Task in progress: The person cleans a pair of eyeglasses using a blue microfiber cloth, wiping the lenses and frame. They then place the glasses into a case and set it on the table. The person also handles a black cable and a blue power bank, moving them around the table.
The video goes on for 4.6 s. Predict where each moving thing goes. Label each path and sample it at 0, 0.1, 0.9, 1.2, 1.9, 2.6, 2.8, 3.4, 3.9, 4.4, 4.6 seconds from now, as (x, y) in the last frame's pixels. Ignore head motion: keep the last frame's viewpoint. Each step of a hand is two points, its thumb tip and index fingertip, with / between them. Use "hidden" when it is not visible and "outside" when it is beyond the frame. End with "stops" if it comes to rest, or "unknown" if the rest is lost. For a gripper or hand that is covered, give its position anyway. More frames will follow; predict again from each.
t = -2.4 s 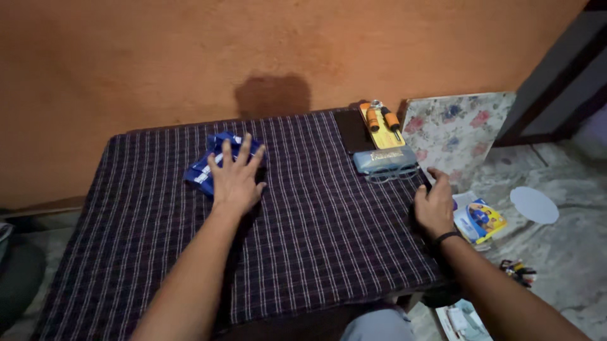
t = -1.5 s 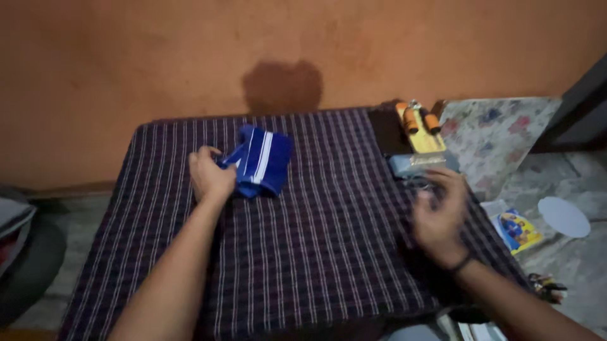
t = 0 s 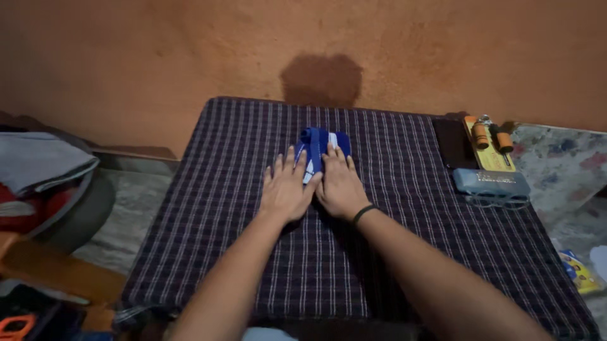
blue cloth with white stripes: (322, 152) (325, 153) (312, 167) stops
blue mouse with tangled black cable: hidden hidden outside outside outside outside outside outside (48, 265) (347, 201) (378, 220)
black neckband earphones: hidden hidden hidden hidden hidden hidden hidden outside (97, 294) (355, 236) (372, 239)
left hand: (318, 175)/(302, 151) (308, 184)/(289, 157) (78, 229)/outside outside outside outside outside outside (82, 277)/(57, 243) (360, 223)/(330, 179) (380, 211)/(341, 179)
right hand: (319, 180)/(325, 155) (314, 187)/(323, 159) (165, 223)/(161, 185) (3, 337)/outside outside outside outside outside (84, 223)/(60, 237) (356, 186)/(345, 193) (398, 188)/(384, 194)

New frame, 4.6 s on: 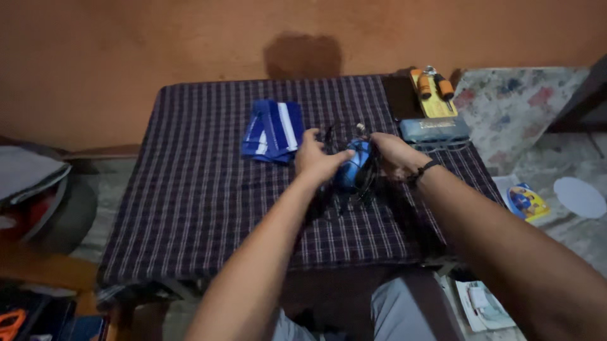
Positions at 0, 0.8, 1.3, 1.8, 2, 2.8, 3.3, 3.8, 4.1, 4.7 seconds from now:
blue mouse with tangled black cable: (353, 165) (367, 159) (370, 154) (380, 145) (372, 154) (362, 166) (358, 169) (365, 167) stops
black neckband earphones: (349, 185) (346, 172) (351, 173) (359, 168) (357, 171) (356, 184) (360, 156) (342, 75) outside outside
left hand: (352, 154)/(316, 129) (317, 144)/(293, 126) (318, 145)/(295, 126) (318, 144)/(296, 126) (335, 148)/(322, 136) (341, 170)/(329, 163) (343, 178)/(333, 160) (341, 138)/(336, 131) (327, 50)/(330, 51) outside
right hand: (372, 135)/(359, 143) (360, 180)/(379, 143) (376, 165)/(372, 137) (393, 149)/(385, 138) (383, 162)/(381, 145) (381, 154)/(391, 145) (369, 155)/(373, 159) (369, 77)/(368, 81) (405, 29)/(409, 35) (400, 21)/(377, 52)

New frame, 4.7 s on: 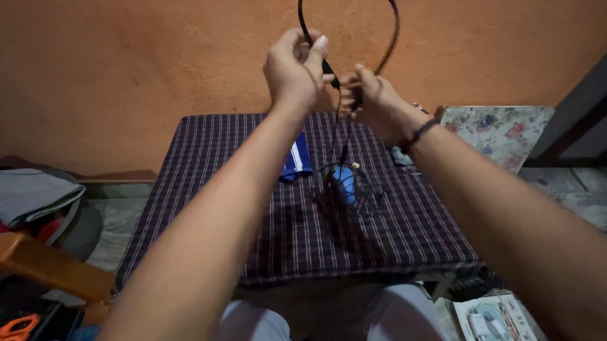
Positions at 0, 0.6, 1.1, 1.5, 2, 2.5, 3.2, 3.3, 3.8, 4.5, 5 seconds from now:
black neckband earphones: (365, 38) (347, 16) outside outside outside (329, 87) (364, 48) (379, 32) (388, 30) (371, 36) (354, 65)
left hand: (321, 35)/(319, 36) (327, 94)/(335, 93) (312, 126)/(304, 121) (325, 147)/(314, 143) (325, 145)/(321, 142) (337, 134)/(333, 132) (338, 131)/(331, 127) (333, 132)/(329, 128) (311, 127)/(309, 132) (335, 142)/(317, 124) (338, 146)/(333, 136)
right hand: (361, 66)/(345, 89) (342, 30)/(339, 50) (373, 17)/(378, 33) outside/(401, 9) (440, 38)/(445, 43) (341, 124)/(348, 138) (364, 94)/(371, 107) (379, 82)/(385, 96) (384, 89)/(394, 96) (358, 101)/(369, 104) (353, 129)/(372, 120)

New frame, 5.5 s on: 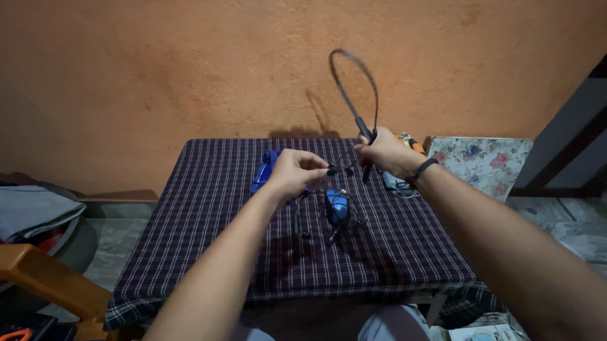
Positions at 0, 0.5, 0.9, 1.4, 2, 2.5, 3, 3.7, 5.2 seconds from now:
blue cloth with white stripes: (266, 170) (266, 170) (266, 170) (266, 170) (266, 170) (282, 157) (241, 159) (257, 174) (253, 179)
blue mouse with tangled black cable: (337, 206) (337, 206) (337, 206) (337, 206) (355, 197) (351, 190) stops
black neckband earphones: (358, 99) (364, 98) (366, 98) (379, 92) (361, 104) (322, 149) (296, 173) (303, 179) (303, 182)
left hand: (328, 172)/(328, 170) (316, 168)/(320, 160) (326, 181)/(332, 173) (329, 213)/(313, 191) (361, 218)/(337, 192) (286, 191)/(270, 168) (226, 175)/(217, 176) (280, 194)/(273, 184) (262, 195)/(247, 203)
right hand: (353, 151)/(366, 147) (349, 148)/(364, 150) (352, 144)/(363, 144) (362, 139)/(367, 140) (346, 146)/(354, 147) (320, 170)/(325, 176) (305, 184)/(301, 195) (308, 210)/(310, 193) (292, 219)/(287, 207)

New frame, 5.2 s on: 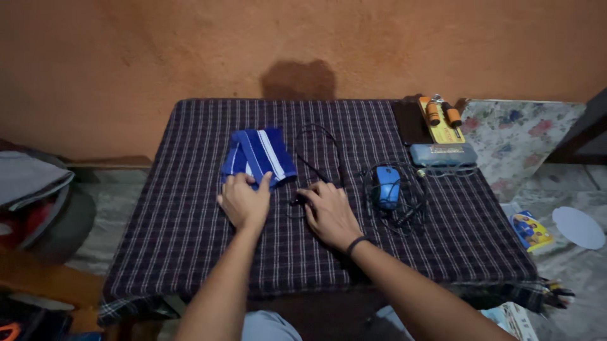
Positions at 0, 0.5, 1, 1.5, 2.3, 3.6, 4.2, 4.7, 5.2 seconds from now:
left hand: (269, 175)/(252, 184) (274, 157)/(271, 154) (301, 196)/(297, 188) (280, 192)/(282, 177) (294, 192)/(287, 187) (294, 187)/(296, 184) (293, 185)/(294, 183) (291, 186)/(288, 183) (289, 184)/(285, 180)
right hand: (307, 206)/(300, 192) (310, 205)/(311, 192) (317, 202)/(324, 195) (314, 201)/(320, 189) (300, 187)/(302, 179) stops

